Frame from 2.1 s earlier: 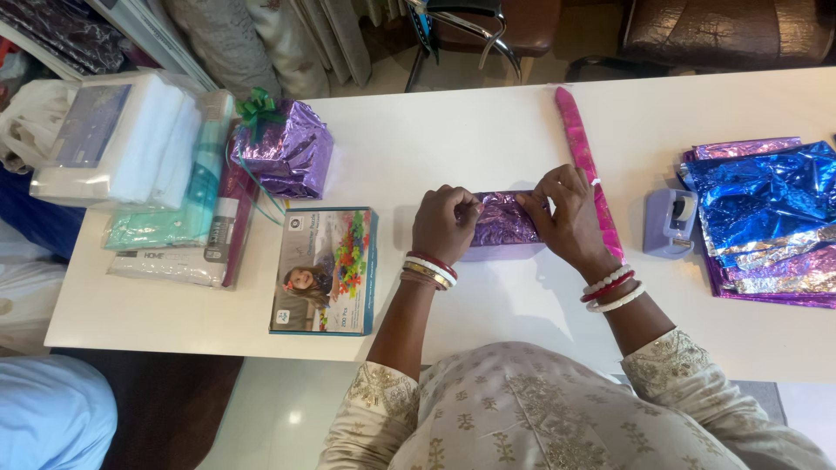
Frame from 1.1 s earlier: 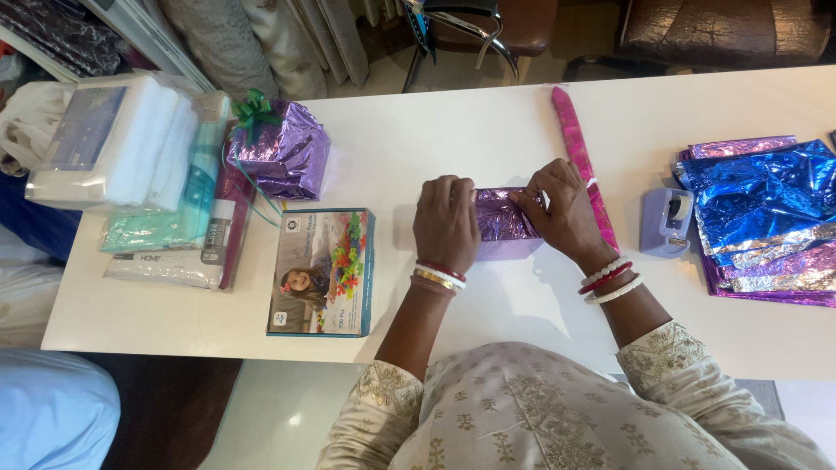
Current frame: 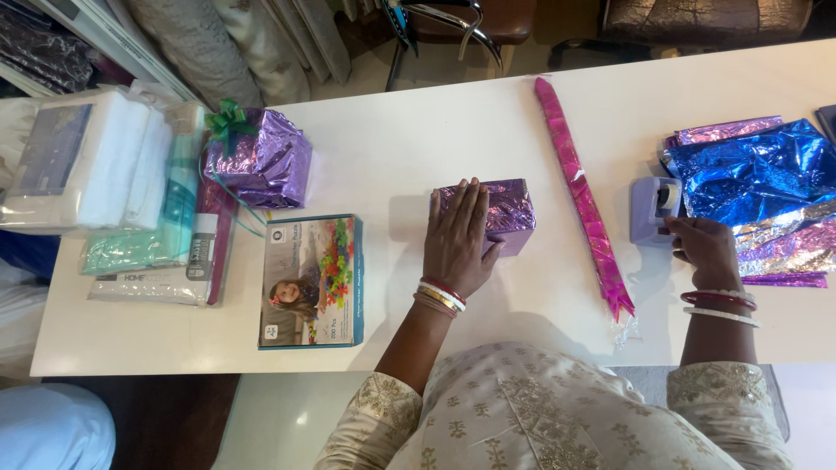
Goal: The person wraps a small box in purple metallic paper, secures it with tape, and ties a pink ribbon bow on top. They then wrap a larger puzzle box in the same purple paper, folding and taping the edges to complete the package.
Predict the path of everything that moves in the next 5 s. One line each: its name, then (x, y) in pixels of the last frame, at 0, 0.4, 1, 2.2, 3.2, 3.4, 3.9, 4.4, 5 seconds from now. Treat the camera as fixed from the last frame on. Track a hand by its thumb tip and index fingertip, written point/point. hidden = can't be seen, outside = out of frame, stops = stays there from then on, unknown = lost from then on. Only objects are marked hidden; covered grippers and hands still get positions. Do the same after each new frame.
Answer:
piece of clear tape: hidden hidden (660, 242) (518, 203) hidden hidden hidden hidden hidden
left hand: (504, 243)/(482, 185) (503, 242)/(482, 184) (501, 244)/(483, 186) (503, 244)/(486, 196) (503, 244)/(484, 194) (498, 242)/(474, 187) (482, 240)/(453, 196) stops
right hand: (668, 220)/(669, 230) (683, 237)/(677, 237) (654, 244)/(654, 252) (512, 193)/(517, 199) (538, 162)/(549, 169) (658, 176)/(667, 186) (658, 215)/(662, 231) (680, 225)/(671, 231) (656, 238)/(653, 244)

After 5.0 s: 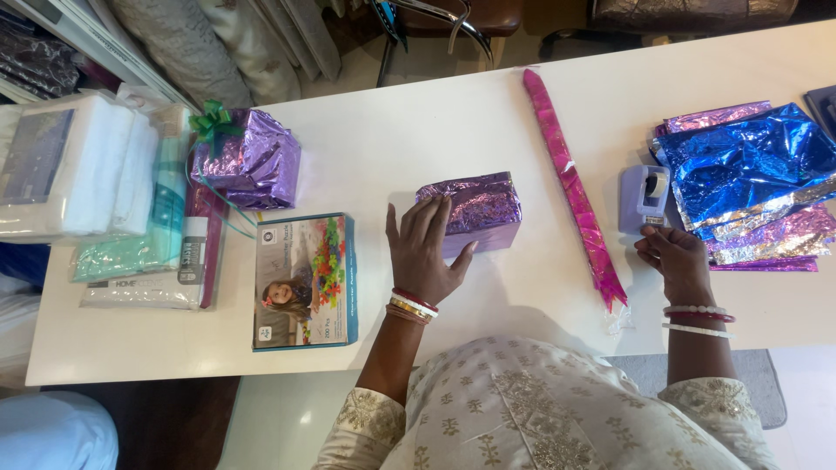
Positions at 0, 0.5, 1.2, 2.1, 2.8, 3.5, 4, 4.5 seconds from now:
piece of clear tape: (650, 228) (607, 226) (431, 192) (432, 198) hidden hidden hidden hidden
left hand: (473, 243)/(445, 197) (458, 225)/(446, 200) (440, 215)/(421, 188) (440, 221)/(434, 192) (442, 224)/(435, 193) (452, 229)/(441, 203) (444, 226)/(441, 224) (443, 294)/(446, 301)
right hand: (649, 229)/(646, 235) (626, 231)/(617, 233) (445, 198)/(439, 196) (446, 198)/(443, 181) (447, 209)/(452, 168) (500, 196)/(512, 183) (519, 201)/(509, 191) (616, 305)/(638, 286)

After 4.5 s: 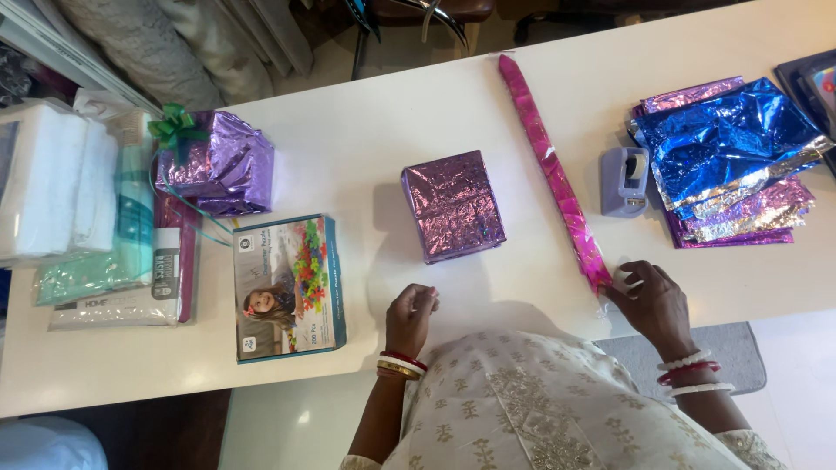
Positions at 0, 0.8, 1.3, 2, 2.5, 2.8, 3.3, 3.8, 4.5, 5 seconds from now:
long clear packet of pink ribbons: (555, 176) (548, 172) (549, 170) (535, 171) (533, 163) (532, 150) (526, 130) stops
pink ribbon pull bow: hidden hidden hidden hidden hidden hidden hidden hidden (540, 237) (558, 254)
left hand: (431, 291)/(435, 297) (553, 298)/(571, 261) (557, 279)/(565, 264) (558, 261)/(549, 256) (546, 248)/(548, 242) (539, 232)/(540, 224) (538, 224)/(543, 207) (533, 226)/(542, 210) (537, 231)/(541, 212) (535, 234)/(541, 213)
right hand: (603, 290)/(624, 270) (571, 284)/(571, 274) (581, 279)/(579, 274) (558, 263)/(558, 253) (554, 243)/(553, 240) (548, 228)/(551, 226) (544, 209)/(548, 209) (540, 222)/(545, 217) (546, 233)/(547, 232) (582, 249)/(575, 257)

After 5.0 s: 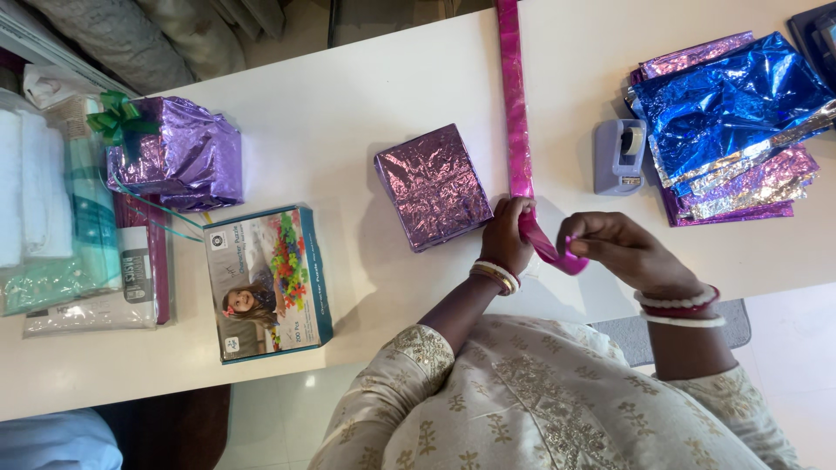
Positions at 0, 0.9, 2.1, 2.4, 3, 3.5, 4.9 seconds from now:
long clear packet of pink ribbons: (516, 115) (513, 141) stops
pink ribbon pull bow: (550, 251) (522, 161) (431, 167) (425, 160) (427, 167) (425, 176) (411, 165)
left hand: (526, 222)/(532, 201) (472, 207)/(441, 147) (357, 163)/(382, 158) (367, 172)/(402, 155) (419, 170)/(419, 128) (435, 174)/(423, 150) (408, 168)/(409, 154)
right hand: (576, 245)/(568, 253) (609, 94)/(598, 103) (476, 200)/(496, 218) (469, 195)/(477, 162) (431, 147)/(437, 141) (432, 163)/(433, 155) (777, 156)/(645, 165)

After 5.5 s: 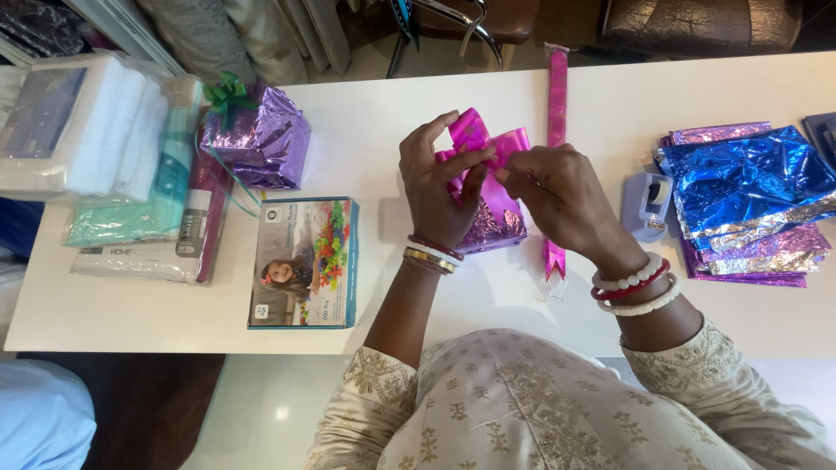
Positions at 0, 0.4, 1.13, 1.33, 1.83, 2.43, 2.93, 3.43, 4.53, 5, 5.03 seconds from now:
pink ribbon pull bow: (483, 157) (489, 160) (490, 211) (483, 213) (489, 215) (494, 194) stops
piece of clear tape: hidden hidden hidden hidden hidden hidden hidden hidden (647, 238) (623, 245) (619, 245)
left hand: (490, 160)/(491, 148) (493, 168)/(495, 155) (491, 239)/(474, 197) (472, 218)/(456, 179) (486, 219)/(478, 210) (486, 207)/(482, 202) (484, 204)/(484, 195) (480, 205)/(484, 195) (481, 204)/(487, 188) stops
right hand: (502, 174)/(521, 193) (523, 205)/(528, 218) (525, 220)/(534, 231) (529, 230)/(528, 219) (519, 207)/(508, 187) (545, 159)/(533, 171) (576, 231)/(585, 234) (657, 214)/(656, 229) (647, 238)/(641, 244) (634, 244)/(632, 252) (635, 244)/(632, 253)

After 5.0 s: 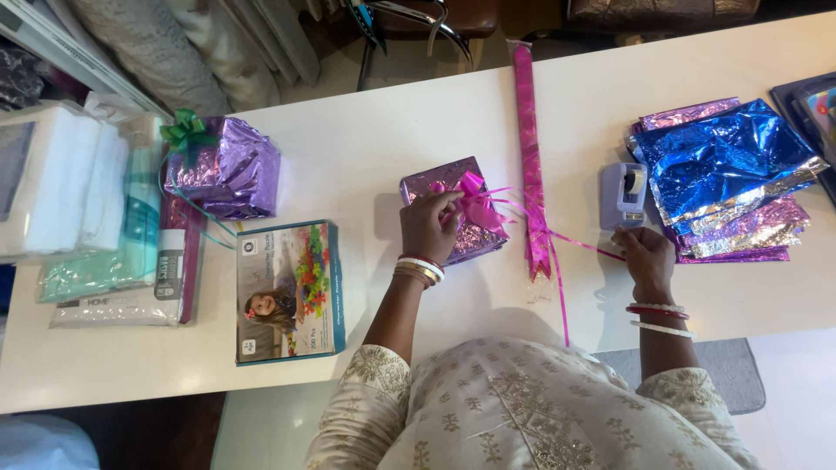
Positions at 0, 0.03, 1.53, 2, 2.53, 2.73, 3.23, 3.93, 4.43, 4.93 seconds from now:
pink ribbon pull bow: (474, 200) (473, 200) (461, 202) (461, 202) (461, 202) (461, 202) (462, 199) (458, 197) stops
piece of clear tape: (609, 234) (605, 233) (510, 233) (517, 243) (515, 249) (517, 247) (530, 201) hidden hidden hidden
left hand: (458, 211)/(461, 195) (458, 210)/(461, 194) (500, 245)/(502, 251) (500, 257)/(508, 257) (508, 262)/(513, 264) (509, 263)/(516, 262) (488, 239)/(485, 209) (448, 225)/(447, 221) (444, 224)/(442, 216) (447, 234)/(461, 201)
right hand: (620, 231)/(619, 239) (621, 232)/(618, 240) (524, 262)/(504, 239) (542, 231)/(521, 214) (525, 250)/(519, 255) (525, 248)/(522, 254) (549, 193)/(540, 197) (476, 192)/(473, 199) (469, 197)/(477, 198) (468, 196)/(479, 198)

